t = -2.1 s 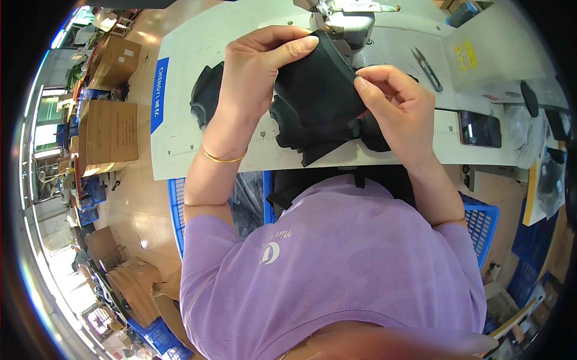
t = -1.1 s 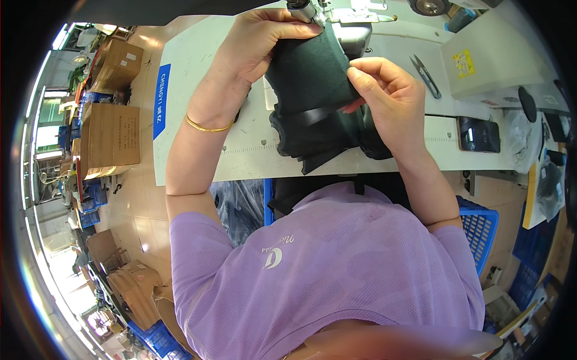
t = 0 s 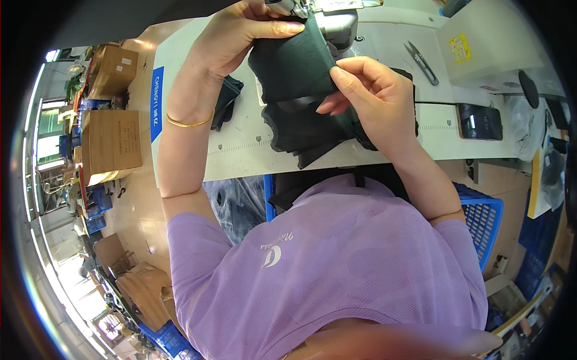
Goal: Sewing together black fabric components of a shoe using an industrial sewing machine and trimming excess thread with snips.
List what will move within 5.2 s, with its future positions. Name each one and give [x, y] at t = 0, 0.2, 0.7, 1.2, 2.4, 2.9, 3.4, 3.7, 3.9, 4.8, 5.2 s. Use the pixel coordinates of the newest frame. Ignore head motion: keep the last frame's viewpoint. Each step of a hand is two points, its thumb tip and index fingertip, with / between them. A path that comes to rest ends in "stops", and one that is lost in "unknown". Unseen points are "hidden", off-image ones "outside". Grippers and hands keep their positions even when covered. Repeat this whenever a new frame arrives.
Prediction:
black fabric shoe piece: [293, 59] [292, 60] [287, 55] [284, 44] [305, 38] [303, 29] [303, 28] [304, 28] [302, 26] [302, 15] [293, 36]
left hand: [298, 29]/[303, 10] [298, 26]/[303, 7] [288, 22]/[291, 7] [281, 11]/outside [301, 46]/[301, 31] [300, 64]/[311, 48] [308, 67]/[316, 49] [302, 62]/[310, 45] [300, 64]/[308, 46] [283, 37]/[298, 22] [284, 29]/[293, 15]
right hand: [335, 73]/[326, 73] [336, 73]/[325, 76] [330, 64]/[320, 70] [328, 50]/[315, 55] [332, 50]/[320, 50] [332, 51]/[321, 56] [332, 48]/[322, 56] [329, 50]/[325, 61] [327, 49]/[321, 61] [320, 46]/[312, 57] [319, 54]/[310, 64]

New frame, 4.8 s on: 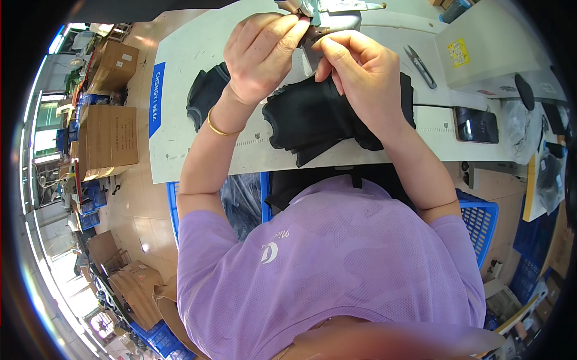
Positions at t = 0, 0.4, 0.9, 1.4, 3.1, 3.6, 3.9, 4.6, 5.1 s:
black fabric shoe piece: [308, 14] [298, 34] [301, 34] [281, 25] [256, 106] hidden hidden hidden hidden
metal thread snips: [420, 67] [420, 67] [420, 67] [419, 66] [389, 73] [425, 59] [421, 67] stops
black fabric shoe piece: [311, 113] [311, 113] [311, 113] [311, 113] [311, 113] [311, 113] [309, 118] [305, 113] [331, 126]
glossy black shoe piece: [404, 94] [404, 94] [404, 94] [404, 94] [404, 94] [404, 94] [404, 94] [376, 100] [333, 86]
left hand: [288, 35]/[304, 21] [290, 27]/[300, 15] [289, 26]/[300, 14] [269, 36]/[272, 22] [227, 113]/[234, 103] [291, 93]/[272, 73] [334, 97]/[317, 76] [306, 82]/[302, 74] [338, 106]/[328, 95]
right hand: [325, 45]/[316, 56] [323, 53]/[314, 62] [330, 62]/[322, 70] [422, 70]/[430, 62] [375, 82]/[386, 76] [421, 61]/[434, 55] [398, 96]/[408, 77] [412, 77]/[414, 69] [359, 91]/[355, 77]

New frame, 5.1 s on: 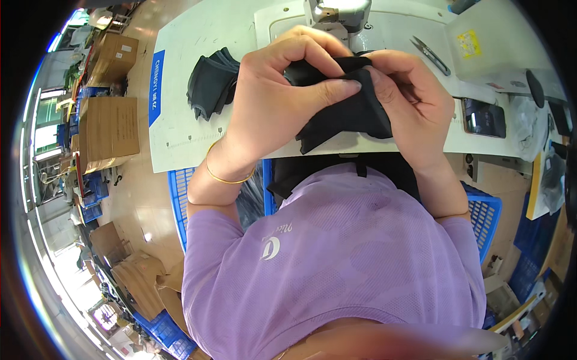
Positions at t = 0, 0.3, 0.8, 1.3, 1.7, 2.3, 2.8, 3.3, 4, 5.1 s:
black fabric shoe piece: [347, 106] [342, 100] [341, 97] [325, 74] [323, 72] [314, 53] [307, 40] [308, 41] [305, 41] [293, 28]
left hand: [347, 89]/[337, 77] [341, 80]/[332, 69] [340, 62]/[337, 48] [311, 37]/[307, 25] [304, 35]/[300, 22] [307, 11]/[310, 6] [307, 1]/outside [305, 3]/outside [292, 7]/[299, 3] outside
right hand: [370, 74]/[366, 59] [367, 77]/[362, 66] [362, 70]/[353, 63] [363, 76]/[357, 69] [363, 75]/[358, 71] [356, 55]/[348, 58] [349, 45]/[342, 50] [349, 47]/[340, 48] [344, 57]/[334, 60] [333, 39]/[325, 42]

